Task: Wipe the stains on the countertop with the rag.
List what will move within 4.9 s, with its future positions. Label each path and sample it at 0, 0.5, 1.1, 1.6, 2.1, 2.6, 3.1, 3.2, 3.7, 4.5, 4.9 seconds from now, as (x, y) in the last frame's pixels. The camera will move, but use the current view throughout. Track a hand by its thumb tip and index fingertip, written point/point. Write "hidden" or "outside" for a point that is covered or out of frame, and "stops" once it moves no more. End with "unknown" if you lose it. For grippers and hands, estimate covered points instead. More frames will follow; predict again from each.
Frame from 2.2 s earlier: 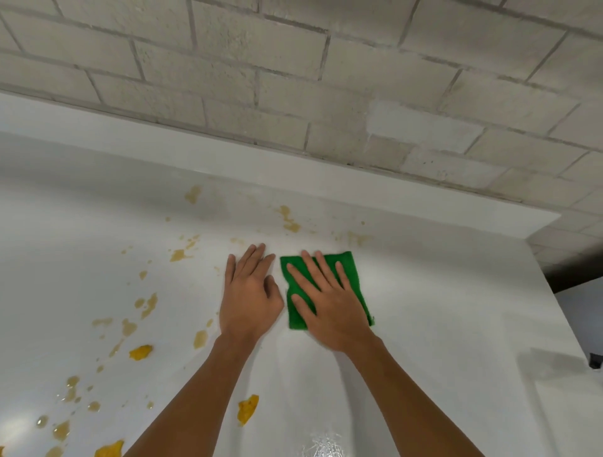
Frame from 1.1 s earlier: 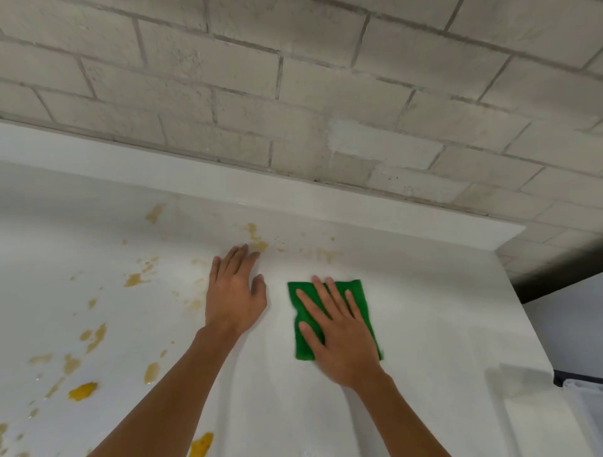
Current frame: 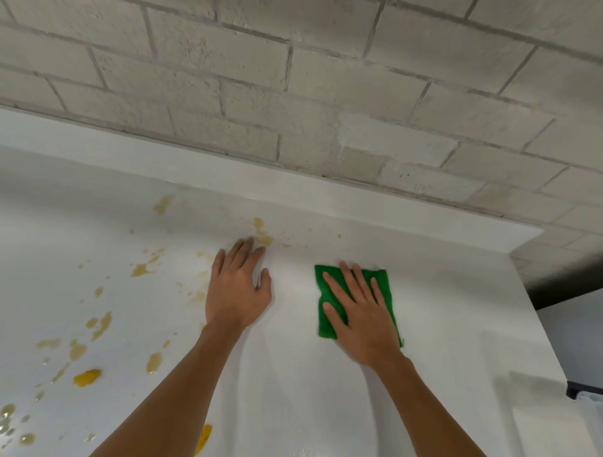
green rag: (356, 304) (349, 295) (368, 290) (362, 280) (364, 268) (346, 266) (338, 261) (351, 260) (390, 260) (315, 252) (308, 249)
left hand: (263, 271)/(258, 248) (263, 271)/(258, 247) (264, 271)/(258, 245) (264, 270)/(258, 245) (265, 270)/(259, 245) (264, 271)/(259, 246) (265, 271)/(259, 246) (264, 271)/(258, 245) (265, 271)/(259, 246) (231, 262)/(233, 242) (231, 261)/(228, 238)
right hand: (329, 302)/(330, 272) (322, 296)/(323, 266) (342, 289)/(343, 262) (339, 279)/(341, 253) (340, 262)/(346, 238) (322, 264)/(323, 239) (316, 258)/(319, 233) (329, 250)/(339, 228) (370, 246)/(383, 229) (292, 251)/(290, 227) (283, 243)/(291, 219)

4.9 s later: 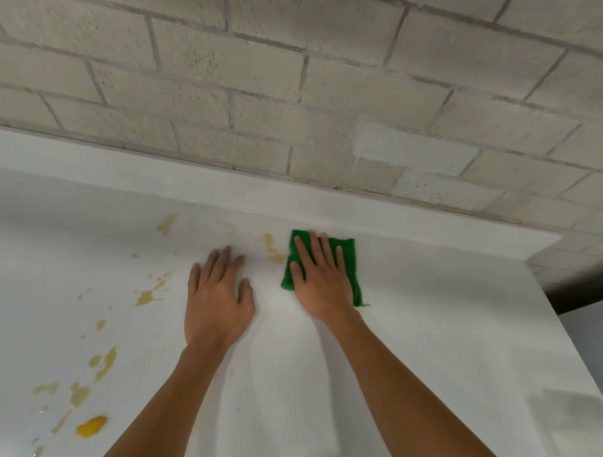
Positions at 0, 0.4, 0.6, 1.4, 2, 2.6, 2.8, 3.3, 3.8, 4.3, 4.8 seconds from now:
green rag: (322, 266) (329, 264) (315, 279) (308, 260) (297, 262) (282, 264) (311, 267) (299, 260) (286, 259) (275, 252) (269, 252)
left hand: (243, 283)/(238, 257) (243, 283)/(237, 256) (242, 284)/(236, 258) (238, 287)/(235, 259) (236, 287)/(235, 259) (195, 278)/(191, 253) (195, 278)/(192, 252) (195, 278)/(192, 251) (192, 277)/(191, 251) stops
right hand: (297, 261)/(303, 234) (304, 253)/(315, 228) (288, 282)/(287, 254) (282, 250)/(293, 226) (270, 255)/(278, 230) (254, 264)/(259, 238) (285, 257)/(297, 232) (271, 251)/(281, 227) (259, 250)/(268, 225) (247, 244)/(256, 219) (241, 244)/(249, 220)

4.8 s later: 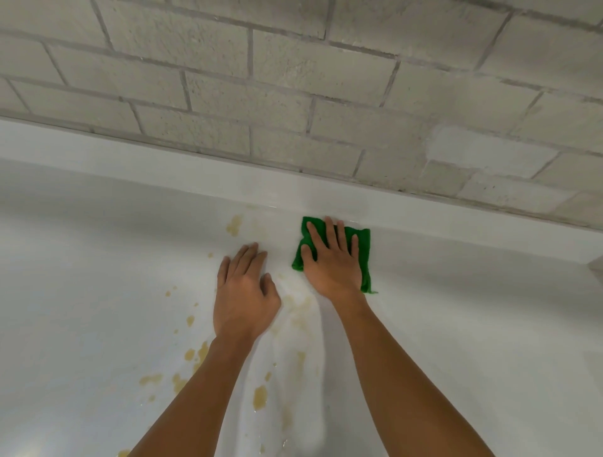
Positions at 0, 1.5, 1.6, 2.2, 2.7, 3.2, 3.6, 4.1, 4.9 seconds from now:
green rag: (334, 253) (361, 281) (337, 279) (328, 300) (317, 303) (313, 315) (336, 309) (325, 313) (342, 299)
left hand: (263, 279)/(260, 253) (254, 297)/(250, 270) (252, 298)/(251, 270) (252, 299)/(250, 271) (252, 300)/(250, 272) (249, 302)/(249, 274) (250, 307)/(249, 278) (247, 322)/(245, 290) (238, 322)/(244, 294)
right hand: (308, 245)/(313, 221) (330, 271)/(337, 246) (307, 273)/(314, 246) (298, 304)/(300, 273) (287, 306)/(289, 274) (281, 321)/(282, 286) (300, 307)/(307, 274) (291, 311)/(297, 277) (310, 292)/(317, 263)

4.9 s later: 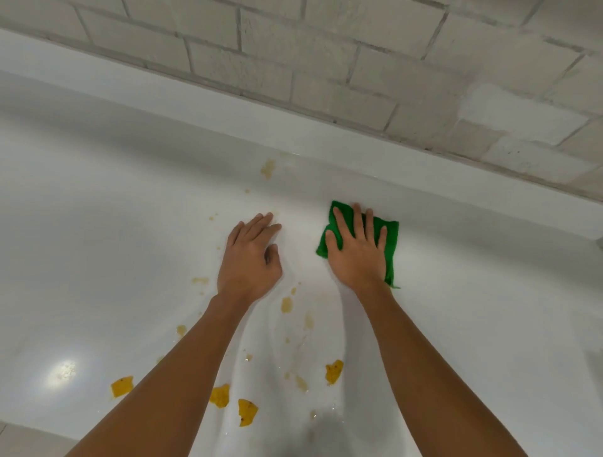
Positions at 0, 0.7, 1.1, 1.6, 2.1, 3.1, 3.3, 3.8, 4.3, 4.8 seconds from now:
green rag: (360, 240) (353, 279) (365, 275) (353, 274) (342, 284) (325, 279) (342, 294) (340, 301) (341, 304) (333, 331)
elongated yellow peel scrap: (334, 371) (334, 371) (334, 371) (334, 371) (334, 371) (334, 371) (334, 371) (334, 371) (334, 371) (338, 384)
left hand: (271, 247)/(276, 225) (284, 265)/(279, 239) (282, 273)/(276, 249) (274, 280)/(272, 258) (260, 286)/(258, 260) (255, 287)/(255, 260) stops
right hand: (333, 231)/(341, 208) (323, 282)/(324, 250) (335, 272)/(338, 242) (323, 270)/(327, 240) (310, 278)/(316, 247) (292, 276)/(302, 243) (311, 298)/(314, 264) (309, 305)/(311, 269) (312, 312)/(309, 275) (303, 341)/(299, 300)

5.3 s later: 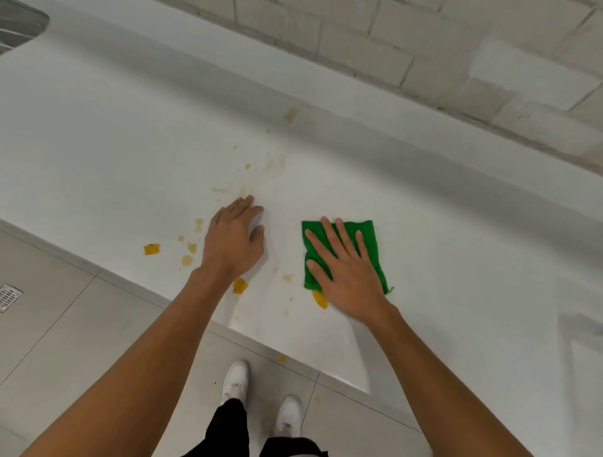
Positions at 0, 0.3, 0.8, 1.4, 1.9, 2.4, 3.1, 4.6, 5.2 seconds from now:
green rag: (342, 255) (391, 274) (311, 328) (324, 284) (328, 271) (317, 273) (267, 273) (253, 292) (214, 264)
elongated yellow peel scrap: (319, 299) (333, 330) (286, 384) (277, 358) stops
oval orange-yellow peel scrap: hidden hidden hidden (233, 225) (233, 225) (233, 225) (233, 225) (233, 225) (171, 270)
speckled yellow peel scrap: (240, 285) (240, 285) (240, 285) (240, 285) (240, 285) (240, 285) (227, 292) (179, 376) (179, 376)
left hand: (258, 229)/(258, 209) (245, 238)/(240, 214) (240, 241)/(238, 218) (231, 238)/(235, 219) (229, 239)/(235, 219) (229, 240)/(235, 219) (205, 216)/(217, 203) (182, 224)/(200, 210) (143, 214)/(163, 201)
right hand: (312, 259)/(313, 229) (367, 268)/(370, 240) (284, 328)/(285, 291) (296, 274)/(306, 244) (301, 260)/(313, 232) (288, 265)/(299, 236) (239, 275)/(239, 243) (230, 294)/(226, 262) (192, 272)/(181, 241)

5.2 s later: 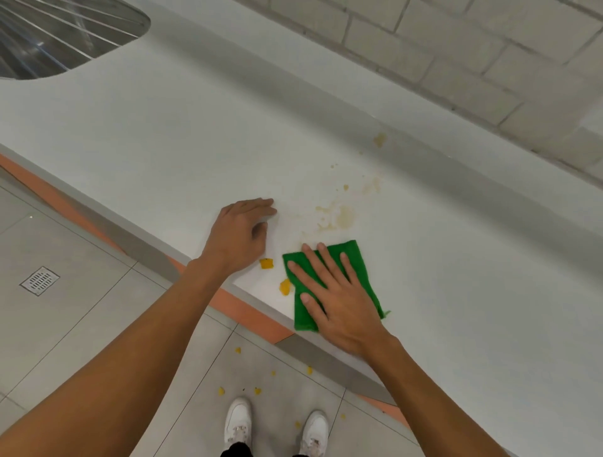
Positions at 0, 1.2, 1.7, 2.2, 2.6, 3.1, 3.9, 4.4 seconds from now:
green rag: (331, 285) (283, 285) (326, 254) (327, 257) (281, 252) (309, 230) (281, 220) (276, 229)
square yellow peel scrap: (267, 263) (218, 304) hidden hidden hidden hidden hidden hidden
left hand: (259, 227)/(272, 215) (243, 199)/(262, 188) (267, 201)/(282, 187) (353, 255)/(343, 229) (302, 246)/(286, 215) (338, 231)/(332, 204) (307, 227)/(309, 201) (303, 239)/(305, 209)
right hand: (307, 291)/(298, 259) (259, 302)/(247, 270) (307, 249)/(315, 217) (410, 264)/(420, 240) (405, 243)/(412, 220) stops

